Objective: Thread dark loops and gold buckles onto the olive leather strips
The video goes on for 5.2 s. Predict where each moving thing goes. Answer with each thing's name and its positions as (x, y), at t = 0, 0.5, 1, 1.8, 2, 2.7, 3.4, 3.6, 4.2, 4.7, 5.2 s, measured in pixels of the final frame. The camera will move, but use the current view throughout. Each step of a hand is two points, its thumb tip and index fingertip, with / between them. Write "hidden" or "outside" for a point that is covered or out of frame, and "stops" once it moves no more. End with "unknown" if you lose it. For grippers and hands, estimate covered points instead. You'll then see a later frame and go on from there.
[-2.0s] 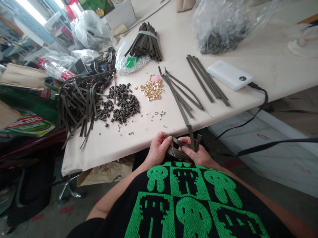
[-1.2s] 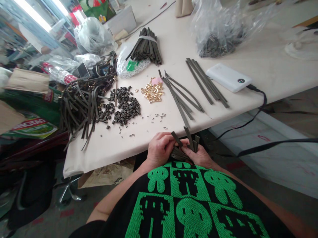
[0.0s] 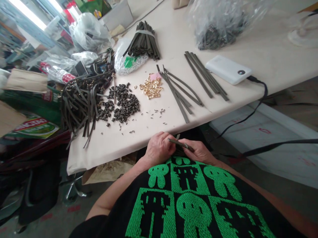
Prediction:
bunch of olive leather strips: (180, 147) (174, 145) (180, 142) (177, 146) (175, 147) (177, 148) (174, 149) (175, 149) (174, 147) stops
left hand: (172, 141)/(175, 143) (151, 130)/(153, 133) (177, 141)/(178, 138) (167, 140)/(166, 142) (166, 140)/(165, 143) (168, 143)/(169, 141) (170, 144)/(172, 145) (169, 144)/(171, 145) (165, 138)/(164, 142) (171, 145)/(171, 144) (164, 139)/(162, 141)
right hand: (182, 149)/(175, 148) (175, 147)/(168, 146) (174, 145)/(172, 148) (175, 146)/(170, 139) (174, 146)/(167, 138) (173, 147)/(168, 148) (174, 149)/(176, 154) (173, 149)/(178, 154) (174, 146)/(170, 149) (174, 148)/(174, 152) (174, 147)/(169, 150)

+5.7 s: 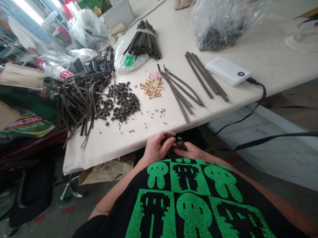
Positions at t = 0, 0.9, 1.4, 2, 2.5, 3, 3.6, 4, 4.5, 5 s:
left hand: (174, 139)/(174, 138) (169, 136)/(168, 144) (167, 136)/(166, 144) (168, 135)/(168, 144) (169, 139)/(170, 136) (170, 141)/(170, 141) (166, 140)/(169, 142) (164, 138)/(166, 134) (181, 146)/(180, 147) (171, 139)/(168, 139)
right hand: (174, 151)/(170, 155) (177, 147)/(171, 145) (177, 146)/(172, 144) (178, 146)/(170, 141) (178, 144)/(170, 140) (178, 145)/(169, 140) (177, 146)/(169, 143) (173, 147)/(165, 146) (171, 154)/(169, 154) (175, 149)/(170, 150)

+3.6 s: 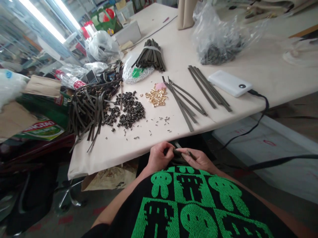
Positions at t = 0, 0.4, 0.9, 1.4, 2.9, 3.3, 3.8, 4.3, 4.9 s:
left hand: (171, 149)/(173, 151) (169, 146)/(171, 143) (186, 155)/(184, 156) (175, 148)/(172, 148) (172, 145)/(172, 148) (173, 145)/(171, 152) (174, 146)/(171, 152) (177, 147)/(173, 152) (179, 152)/(179, 151)
right hand: (182, 155)/(174, 152) (178, 156)/(170, 155) (175, 163)/(173, 163) (180, 158)/(174, 159) (178, 158)/(171, 160) (182, 158)/(173, 152) (183, 157)/(176, 152) (184, 156)/(177, 153) (184, 153)/(175, 151)

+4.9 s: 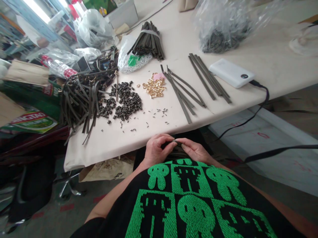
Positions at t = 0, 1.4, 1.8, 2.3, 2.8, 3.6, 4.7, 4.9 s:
bunch of olive leather strips: (177, 149) (177, 148) (177, 148) (177, 148) (212, 137) (226, 132) (192, 135) (192, 134)
single olive leather strip: hidden hidden hidden hidden (107, 96) (204, 129) (175, 140) (177, 141)
left hand: (177, 143)/(177, 142) (172, 141)/(169, 138) (171, 139)/(168, 134) (158, 131)/(156, 131) (90, 115)/(77, 117) (192, 125)/(195, 122) (170, 133)/(168, 132) (172, 133)/(170, 133)
right hand: (181, 144)/(172, 142) (184, 142)/(175, 140) (182, 143)/(175, 143) (176, 161)/(169, 139) (200, 138)/(196, 138) (218, 142)/(215, 144) (181, 142)/(178, 142) (180, 142)/(178, 142)

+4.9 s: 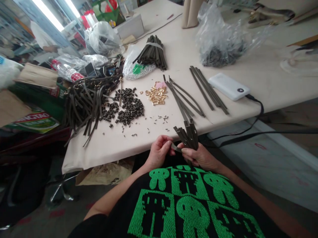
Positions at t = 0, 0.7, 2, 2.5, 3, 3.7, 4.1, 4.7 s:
bunch of olive leather strips: (191, 142) (198, 142) (211, 94) (193, 84) (189, 89) stops
small bunch of olive leather strips: (208, 89) (208, 89) hidden hidden (209, 95) (210, 87) (211, 98) (180, 145)
left hand: (172, 140)/(170, 140) (175, 145)/(178, 143) (165, 137)/(165, 142) unknown
right hand: (180, 149)/(177, 149) (183, 144)/(181, 144) (189, 78)/(191, 85) (176, 68)/(178, 75) (195, 78)/(200, 76) (199, 64)/(200, 65) (176, 77)/(181, 87) (174, 145)/(171, 148)

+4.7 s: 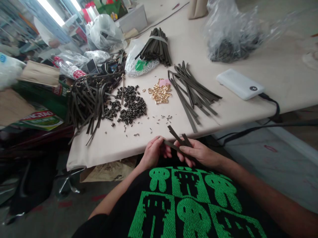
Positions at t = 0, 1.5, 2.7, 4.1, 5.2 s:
small bunch of olive leather strips: (184, 146) (183, 147) (179, 148) (182, 148) (182, 154)
left hand: (164, 137)/(167, 146) (174, 145)/(176, 149) (174, 140)/(171, 145) (174, 147)/(173, 141) (172, 151)/(175, 151)
right hand: (177, 147)/(175, 150) (180, 151)/(175, 149) (177, 155)/(173, 159) (181, 146)/(178, 147) (184, 156)/(176, 152)

